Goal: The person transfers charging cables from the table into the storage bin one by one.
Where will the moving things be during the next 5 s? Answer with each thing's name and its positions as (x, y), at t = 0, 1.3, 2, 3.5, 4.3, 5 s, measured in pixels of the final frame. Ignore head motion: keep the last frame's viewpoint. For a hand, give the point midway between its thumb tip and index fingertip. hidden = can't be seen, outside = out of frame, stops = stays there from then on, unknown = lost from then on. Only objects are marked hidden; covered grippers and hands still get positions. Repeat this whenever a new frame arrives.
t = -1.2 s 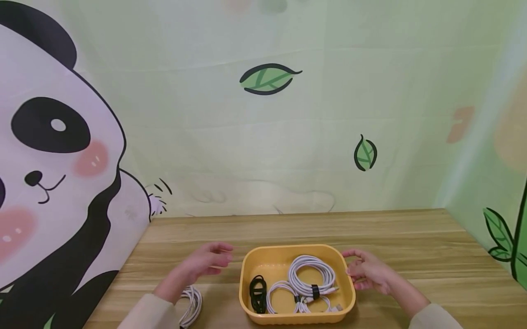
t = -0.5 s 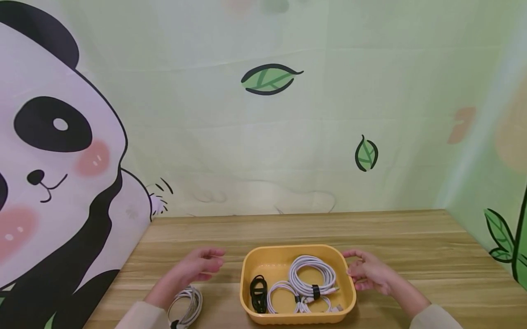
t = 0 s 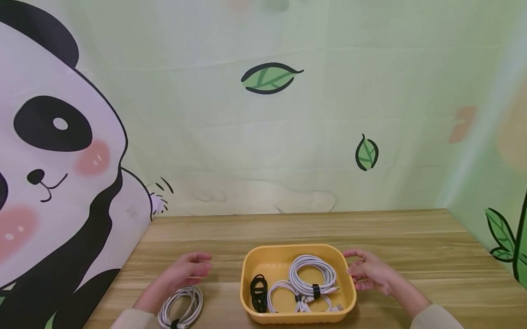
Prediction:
left hand: (213, 254) (193, 260) (187, 267) (181, 279) stops

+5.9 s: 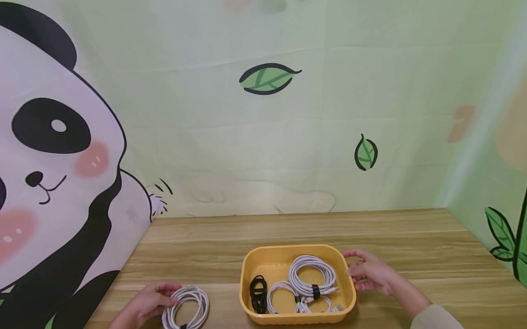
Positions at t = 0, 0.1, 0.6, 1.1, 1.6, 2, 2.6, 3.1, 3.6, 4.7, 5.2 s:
coiled white charging cable with black strap: (186, 309) (186, 309) (188, 308) (190, 306) (194, 299) (198, 293) (203, 282) (206, 277) (214, 270) (232, 269) (241, 270)
left hand: (184, 285) (185, 285) (188, 285) (188, 281) (192, 274) (195, 268) (199, 260) (200, 255) (207, 250) (222, 247) (232, 247)

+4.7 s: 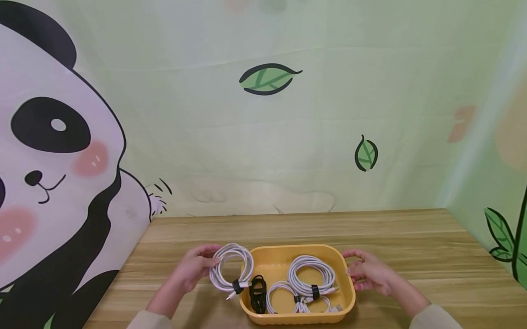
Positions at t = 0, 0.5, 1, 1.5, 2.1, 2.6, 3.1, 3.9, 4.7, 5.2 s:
coiled white charging cable with black strap: (231, 269) (241, 270) (250, 271) (258, 271) (267, 275) stops
left hand: (222, 247) (231, 247) (240, 247) (248, 248) (256, 250) stops

